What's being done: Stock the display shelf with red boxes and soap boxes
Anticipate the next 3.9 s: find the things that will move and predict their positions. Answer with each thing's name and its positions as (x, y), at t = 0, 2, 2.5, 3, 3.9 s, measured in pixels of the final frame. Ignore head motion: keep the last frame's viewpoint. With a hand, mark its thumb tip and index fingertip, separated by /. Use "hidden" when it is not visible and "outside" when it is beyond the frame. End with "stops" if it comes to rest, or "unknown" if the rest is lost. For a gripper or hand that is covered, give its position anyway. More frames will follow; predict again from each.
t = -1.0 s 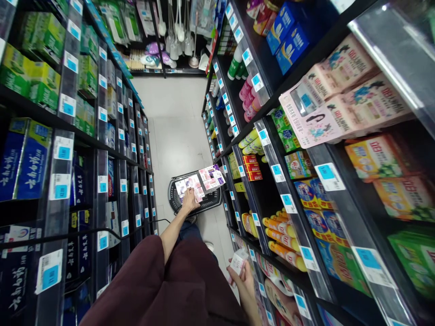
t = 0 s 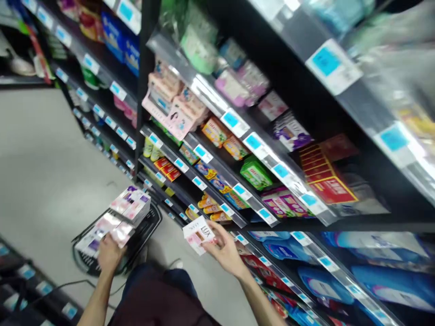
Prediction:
pink LUX soap box: (120, 234) (120, 234) (120, 233) (119, 232) (221, 248)
right hand: (205, 242)/(207, 221) (283, 137)/(289, 109) (283, 138)/(284, 111) (298, 146)/(306, 123) (227, 245)/(233, 214)

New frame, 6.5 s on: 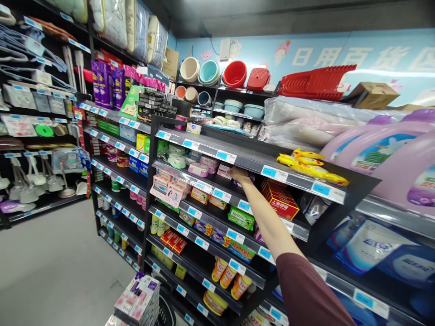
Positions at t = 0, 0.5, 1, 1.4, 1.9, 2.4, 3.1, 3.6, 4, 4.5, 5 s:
pink LUX soap box: hidden hidden hidden outside outside outside outside outside outside (209, 317) (265, 293)
pink LUX soap box: hidden hidden hidden hidden hidden hidden hidden outside (148, 325) outside outside

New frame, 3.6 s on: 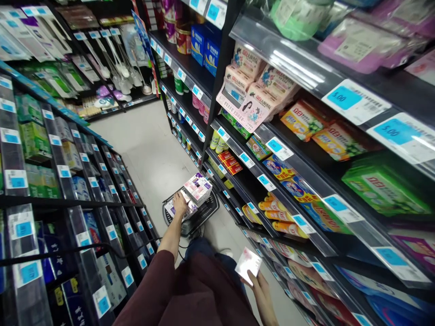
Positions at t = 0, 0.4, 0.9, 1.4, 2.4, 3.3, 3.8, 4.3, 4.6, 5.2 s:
pink LUX soap box: (249, 265) (252, 252) (259, 253) (386, 322) outside hidden outside outside hidden hidden
pink LUX soap box: (184, 197) (201, 209) (223, 234) (236, 246) (240, 252) (231, 254) (221, 243) (218, 240) (220, 251) (251, 276)
left hand: (188, 201)/(183, 194) (207, 216)/(198, 204) (226, 248)/(221, 219) (236, 259)/(234, 228) (238, 254)/(248, 247) (232, 273)/(232, 234) (221, 257)/(220, 225) (216, 253)/(216, 224) (222, 262)/(216, 232) (251, 276)/(241, 249)
right hand: (248, 272)/(245, 264) (253, 257)/(247, 248) (258, 256)/(253, 239) (345, 299)/(339, 288) (341, 306)/(333, 281) outside outside outside outside (267, 310)/(257, 263)

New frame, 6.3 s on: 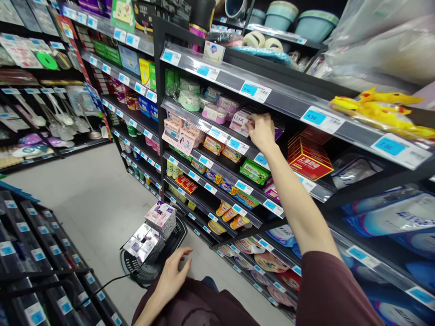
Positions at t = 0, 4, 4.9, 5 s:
pink LUX soap box: hidden hidden (250, 178) (254, 156)
pink LUX soap box: hidden (180, 235) (195, 246) (194, 250)
left hand: (189, 258)/(193, 252) (183, 240)/(176, 229) (189, 241)/(198, 235) (188, 244)/(198, 238)

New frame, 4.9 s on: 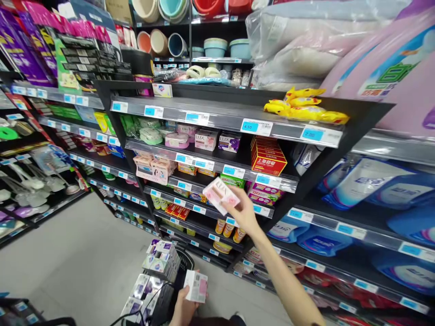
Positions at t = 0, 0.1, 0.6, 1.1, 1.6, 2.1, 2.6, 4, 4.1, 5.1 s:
pink LUX soap box: (221, 196) (217, 175) (200, 144) (200, 143) (202, 147) (202, 147) (202, 147) hidden hidden hidden
pink LUX soap box: (196, 286) (197, 291) (185, 297) (187, 299) (185, 301) (203, 294) (195, 280) (199, 148) (198, 148) (202, 149)
left hand: (186, 284)/(198, 270) (186, 288)/(199, 274) (175, 298)/(180, 281) (180, 302)/(184, 283) (184, 301)/(180, 285) (200, 300)/(198, 291) (196, 298)/(195, 280) (187, 299)/(193, 295) (186, 299)/(192, 295) (184, 298)/(187, 292)
right hand: (222, 204)/(225, 188) (220, 184)/(222, 168) (203, 148)/(201, 139) (207, 148)/(203, 140) (194, 195)/(189, 189) (207, 306)/(192, 285) (198, 282)/(194, 262) (203, 149)/(201, 143) (203, 149)/(201, 144) (204, 236)/(197, 231)

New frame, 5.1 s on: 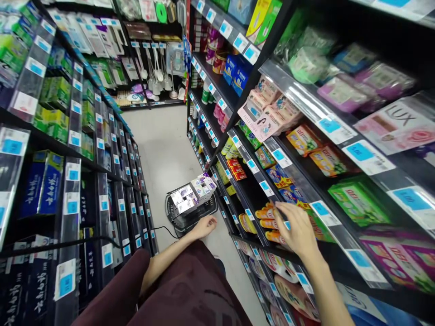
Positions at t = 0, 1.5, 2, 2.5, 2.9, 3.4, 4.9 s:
red box with yellow trim: (239, 174) (241, 171) (234, 194) (221, 242) (254, 245) (267, 237) hidden
red box with yellow trim: hidden hidden hidden (222, 257) (230, 243) (236, 241) hidden
right hand: (277, 216)/(275, 207) (236, 173)/(245, 171) unknown

